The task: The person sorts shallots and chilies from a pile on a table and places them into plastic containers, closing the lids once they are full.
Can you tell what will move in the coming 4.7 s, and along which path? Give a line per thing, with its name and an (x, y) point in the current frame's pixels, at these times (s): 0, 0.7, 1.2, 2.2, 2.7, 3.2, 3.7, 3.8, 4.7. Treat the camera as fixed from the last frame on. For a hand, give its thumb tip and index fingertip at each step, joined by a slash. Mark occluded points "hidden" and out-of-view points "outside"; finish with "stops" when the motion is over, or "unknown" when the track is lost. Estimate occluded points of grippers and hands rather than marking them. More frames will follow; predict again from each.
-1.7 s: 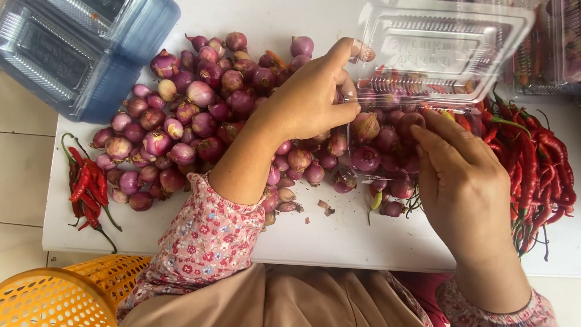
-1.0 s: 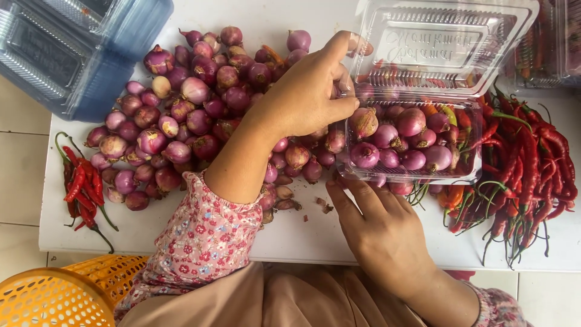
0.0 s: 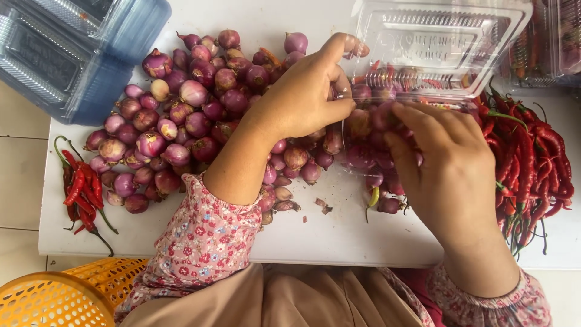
round purple shallot: (386, 115) (388, 113) (394, 113) (389, 113) (387, 112) (388, 112) (398, 108) (449, 103) (433, 121)
right hand: (393, 134)/(398, 106) (409, 142)/(417, 92) (414, 139)/(415, 95) (459, 134)/(442, 111) (451, 137)/(441, 114) (445, 122)/(461, 99) (403, 106)/(410, 103) (448, 104)/(479, 94) (450, 139)/(464, 122)

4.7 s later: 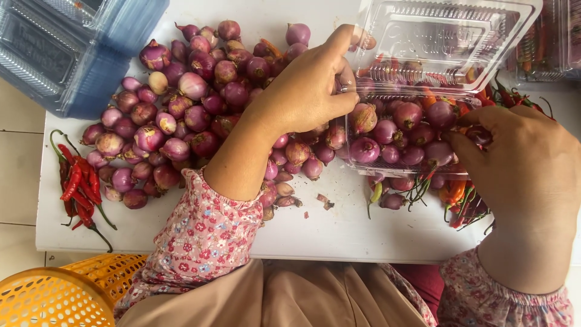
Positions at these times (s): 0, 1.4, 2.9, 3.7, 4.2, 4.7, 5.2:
round purple shallot: (441, 114) (441, 114) (442, 116) (451, 122) (452, 122) stops
right hand: (455, 133)/(471, 116) (433, 119)/(458, 109) (457, 139)/(472, 113) (456, 111)/(469, 89) (402, 121)/(405, 80) (399, 112)/(392, 96) (537, 132)/(524, 110)

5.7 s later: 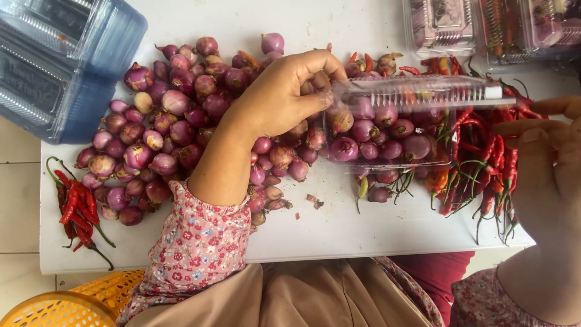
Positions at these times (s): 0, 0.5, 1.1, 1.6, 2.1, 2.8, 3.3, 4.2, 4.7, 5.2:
clear plastic container filled with shallots: (392, 123) (391, 123) (390, 124) (391, 122) (411, 93) (386, 120) (361, 121) (419, 60) outside outside
left hand: (331, 97)/(343, 86) (329, 94)/(346, 88) (330, 100)/(349, 79) (334, 110)/(340, 67) (338, 85)/(333, 21) (355, 125)/(368, 70) (352, 105)/(356, 69) (402, 34)/(388, 10) (481, 12)/outside outside
right hand: (537, 128)/(534, 107) (497, 139)/(510, 84) (442, 140)/(474, 89) (446, 133)/(473, 94) (476, 111)/(500, 92) (450, 106)/(473, 80) (392, 131)/(415, 83) (469, 110)/(473, 97) (534, 75)/(517, 40) (518, 84)/(509, 51)

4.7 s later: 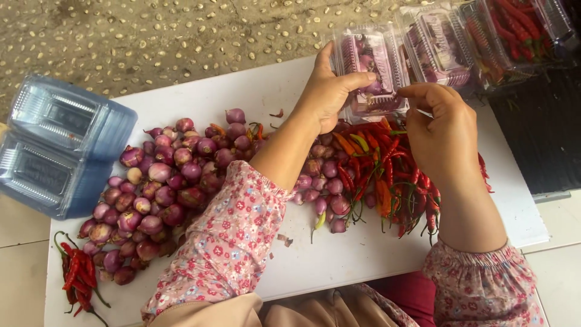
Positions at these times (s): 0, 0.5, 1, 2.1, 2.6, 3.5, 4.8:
clear plastic container filled with shallots: (369, 71) (372, 65) (380, 62) (386, 69) stops
left hand: (372, 78)/(331, 42) (378, 68)/(327, 41) (385, 71)/(345, 39) (324, 25)/(332, 19) (259, 46)/(298, 43) (277, 102)/(298, 96) (365, 199)/(350, 207)
right hand: (421, 116)/(401, 94) (416, 123)/(402, 100) (405, 129)/(396, 105) (350, 162)/(350, 153) (310, 218)/(295, 201) (313, 192)/(310, 176) (333, 76)/(340, 106)

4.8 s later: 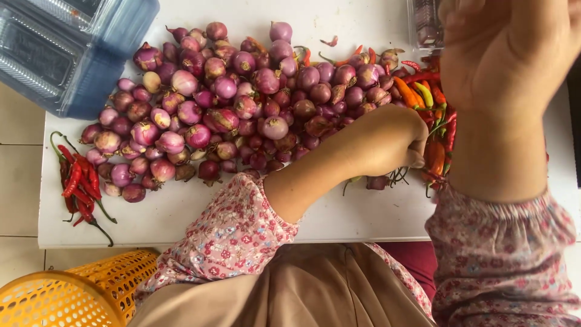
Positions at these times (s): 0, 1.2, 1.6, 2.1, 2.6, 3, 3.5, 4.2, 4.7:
empty clear plastic clamshell container: hidden hidden hidden hidden hidden (33, 62) (21, 63) (4, 68) (34, 50)
left hand: (420, 161)/(403, 166) (250, 27)/(245, 32) (194, 26)/(192, 30) unknown
right hand: outside/(463, 31) (271, 191)/(264, 179) (255, 194)/(253, 177) (224, 200)/(225, 194) (222, 193)/(221, 173) (233, 175)/(221, 168) (225, 185)/(225, 167) (232, 181)/(227, 166) (232, 177)/(227, 166)

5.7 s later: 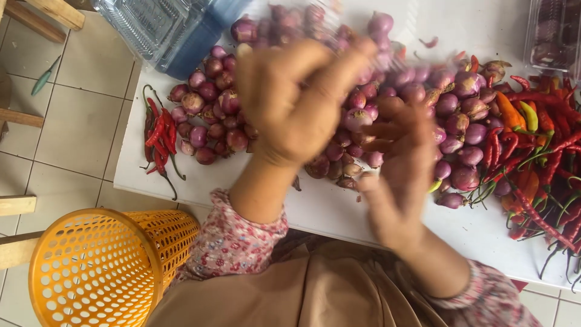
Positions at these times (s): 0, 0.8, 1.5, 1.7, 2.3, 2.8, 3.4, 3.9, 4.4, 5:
empty clear plastic clamshell container: (350, 59) (482, 152) (489, 150) (445, 165) (416, 188) (419, 186) (406, 184) (420, 175) (414, 176) (414, 176)
magenta shallot: (276, 114) (276, 114) (276, 114) (276, 114) (276, 114) (276, 114) (276, 114) (276, 114) (276, 114) (250, 116)
left hand: (364, 53)/(356, 40) (386, 149)/(357, 76) (391, 189)/(403, 173) (355, 168)/(368, 159) (345, 192)/(340, 155) (359, 195)/(338, 142) (350, 182)/(354, 172) (349, 176)/(346, 174) (260, 133)/(240, 102) (255, 130)/(242, 107)
right hand: (367, 180)/(415, 96) (576, 214)/outside (462, 266)/(526, 176) (551, 241)/(559, 169) (443, 216)/(455, 197) (447, 208)/(475, 187) (459, 213)/(462, 198) (376, 191)/(366, 169) (306, 161)/(296, 142) (302, 151)/(292, 130)

